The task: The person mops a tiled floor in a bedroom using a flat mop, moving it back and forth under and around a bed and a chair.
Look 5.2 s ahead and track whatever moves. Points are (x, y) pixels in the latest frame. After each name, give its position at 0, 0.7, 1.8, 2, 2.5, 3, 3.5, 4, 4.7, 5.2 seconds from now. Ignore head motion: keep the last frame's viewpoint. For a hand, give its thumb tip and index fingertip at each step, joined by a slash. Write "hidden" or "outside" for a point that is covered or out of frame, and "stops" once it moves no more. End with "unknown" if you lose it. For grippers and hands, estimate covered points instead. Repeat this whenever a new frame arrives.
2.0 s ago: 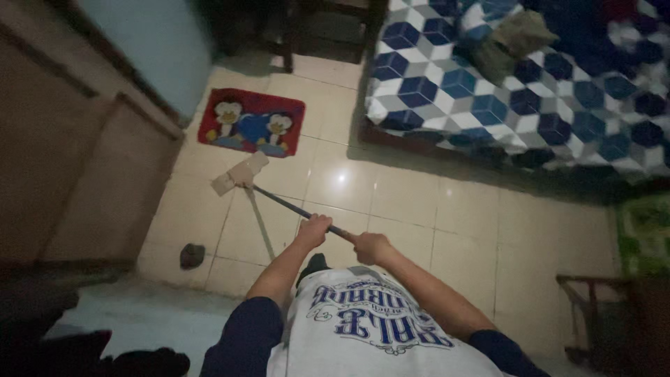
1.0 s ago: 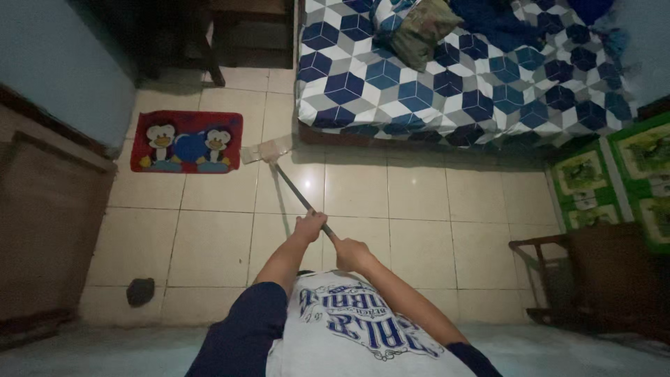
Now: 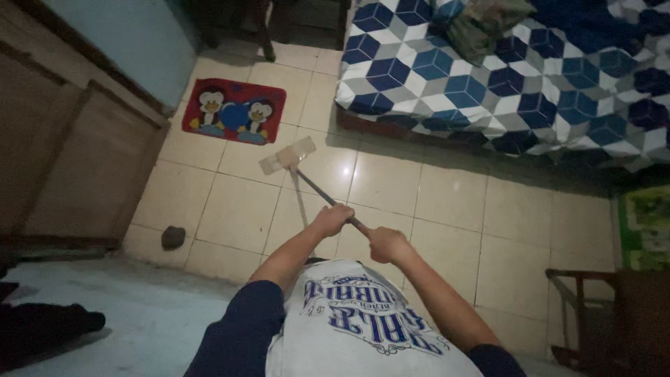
flat mop with dark handle: (317, 190) (266, 208) (163, 208) (155, 183) (230, 95) (260, 69) (246, 11) (257, 30) (263, 57) (264, 87)
left hand: (346, 220)/(349, 219) (310, 223)/(310, 221) (215, 216)/(222, 206) (210, 198)/(217, 189) (264, 143)/(272, 134) (285, 106)/(297, 101) (281, 45)/(291, 40) (279, 68)/(291, 64) (278, 102)/(292, 99) (272, 132)/(285, 127)
right hand: (378, 250)/(359, 221) (339, 235)/(317, 218) (237, 229)/(218, 214) (224, 205)/(210, 189) (255, 169)/(255, 144) (285, 109)/(283, 91) (271, 20)/(269, 18) (279, 60)/(279, 55) (272, 108)/(280, 100) (266, 152)/(277, 134)

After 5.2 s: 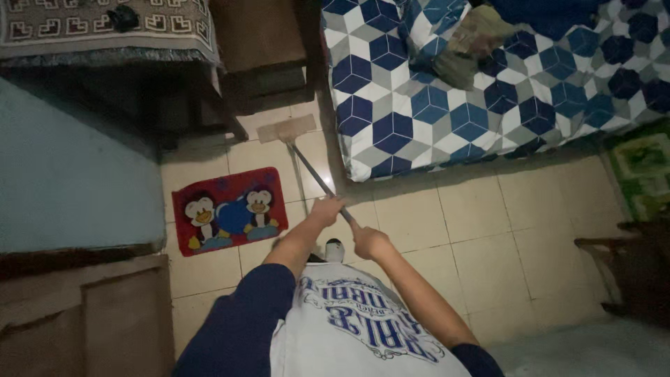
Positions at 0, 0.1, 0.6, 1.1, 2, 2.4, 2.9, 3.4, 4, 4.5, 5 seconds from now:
flat mop with dark handle: (312, 172) (323, 181) (344, 218) (421, 292) (491, 357) (458, 325) (484, 320) (446, 297) (529, 266) (609, 228) (516, 244)
left hand: (335, 212)/(347, 201) (350, 221)/(357, 215) (364, 258)/(367, 251) (447, 341)/(452, 337) outside (457, 363)/(460, 356) (492, 354)/(491, 348) (475, 321)/(475, 311) (564, 299)/(561, 293) (623, 257)/(622, 255) (549, 250)/(545, 244)
right hand: (355, 242)/(353, 216) (376, 254)/(370, 227) (379, 318)/(379, 270) outside/(486, 368) outside outside outside/(505, 372) (526, 361)/(514, 341) (627, 329)/(609, 311) outside (622, 261)/(593, 246)

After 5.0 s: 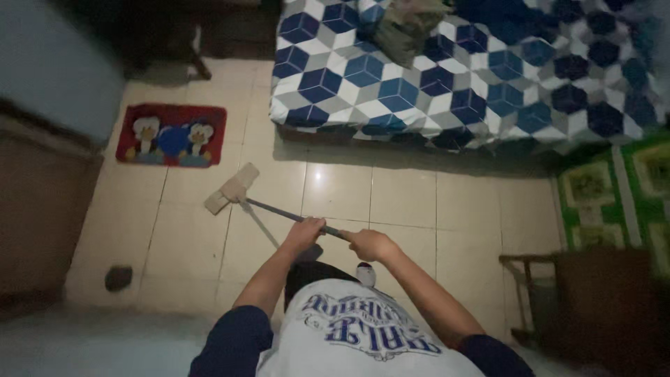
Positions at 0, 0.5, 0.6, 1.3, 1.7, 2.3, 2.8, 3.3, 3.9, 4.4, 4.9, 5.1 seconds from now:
flat mop with dark handle: (275, 210) (348, 203) (359, 202) (266, 210) (286, 209) (347, 199) (280, 212) (334, 201) (318, 201) (301, 207) (364, 191) (339, 196)
left hand: (324, 233)/(322, 227) (401, 230)/(399, 226) (409, 231)/(407, 228) (308, 226)/(310, 219) (338, 219)/(335, 216) (394, 229)/(393, 226) (330, 230)/(329, 225) (380, 226)/(378, 220) (360, 230)/(361, 226) (346, 224)/(346, 220) (395, 222)/(400, 221) (376, 225)/(381, 224)
right hand: (354, 249)/(341, 231) (437, 247)/(426, 230) (448, 251)/(437, 233) (339, 242)/(319, 224) (368, 230)/(356, 219) (427, 250)/(427, 241) (359, 241)/(358, 231) (411, 239)/(413, 235) (394, 250)/(393, 240) (378, 239)/(375, 228) (429, 248)/(429, 237) (416, 248)/(415, 237)

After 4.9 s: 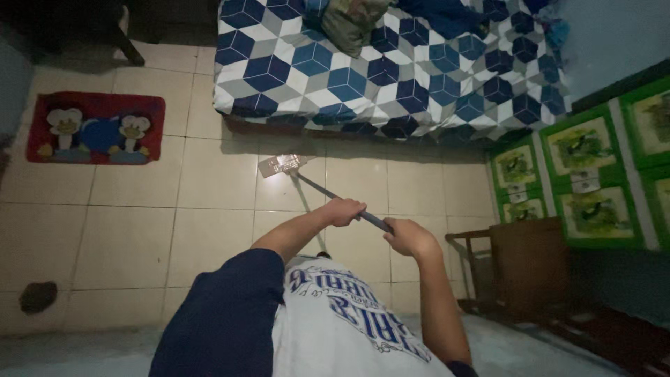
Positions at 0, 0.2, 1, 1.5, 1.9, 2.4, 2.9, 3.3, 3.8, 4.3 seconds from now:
flat mop with dark handle: (318, 187) (293, 195) (277, 211) (309, 194) (243, 223) (287, 207) (306, 196) (217, 228) (284, 200) (268, 208)
left hand: (354, 215)/(358, 214) (335, 221)/(341, 219) (327, 225)/(329, 221) (348, 222)/(350, 216) (291, 236)/(292, 234) (332, 226)/(334, 223) (341, 227)/(343, 223) (268, 240)/(270, 238) (326, 226)/(329, 222) (316, 230)/(318, 225)
right hand: (385, 237)/(385, 226) (373, 238)/(371, 227) (361, 237)/(356, 226) (381, 239)/(382, 233) (323, 249)/(320, 238) (365, 240)/(365, 233) (368, 243)/(372, 237) (299, 246)/(298, 237) (354, 239)/(356, 232) (344, 240)/(344, 231)

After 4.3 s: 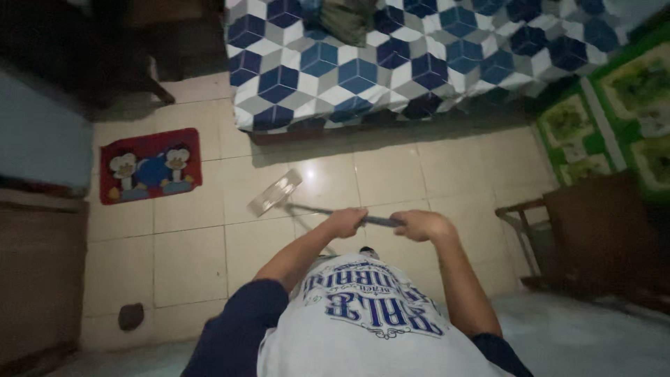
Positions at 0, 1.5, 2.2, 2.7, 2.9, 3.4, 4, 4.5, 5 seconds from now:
flat mop with dark handle: (311, 209) (285, 208) (314, 196) (256, 208) (251, 208) (322, 185) (288, 244) (298, 255) (328, 188)
left hand: (362, 225)/(362, 219) (329, 226)/(330, 221) (356, 227)/(361, 224) (304, 222)/(306, 218) (292, 217)/(295, 211) (364, 190)/(367, 188) (332, 232)/(334, 227) (339, 228)/(337, 222) (362, 192)/(366, 189)
right hand: (395, 233)/(393, 223) (361, 240)/(352, 226) (383, 248)/(385, 231) (328, 236)/(322, 222) (321, 224)/(309, 211) (407, 190)/(404, 182) (369, 223)/(361, 216) (372, 211)/(357, 205) (402, 187)/(396, 184)

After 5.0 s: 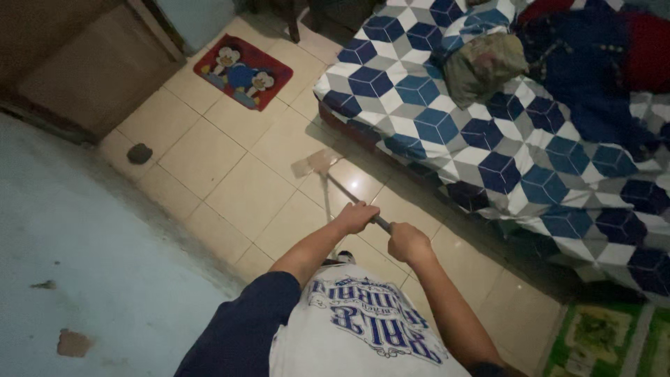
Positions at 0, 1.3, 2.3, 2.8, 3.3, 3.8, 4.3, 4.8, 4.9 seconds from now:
flat mop with dark handle: (343, 190) (367, 210) (353, 202) (301, 197) (229, 207) (272, 195) (357, 198) (305, 169) (294, 165)
left hand: (366, 219)/(371, 219) (391, 244)/(396, 244) (387, 229)/(392, 230) (333, 227)/(339, 225) (265, 220)/(270, 216) (314, 221)/(320, 218) (376, 248)/(382, 245) (329, 212)/(334, 210) (319, 208)/(324, 204)
right hand: (397, 238)/(395, 233) (423, 268)/(425, 265) (421, 253)/(423, 247) (363, 249)/(358, 231) (294, 228)/(288, 216) (349, 230)/(341, 218) (398, 272)/(399, 266) (346, 233)/(345, 224) (335, 231)/(335, 215)

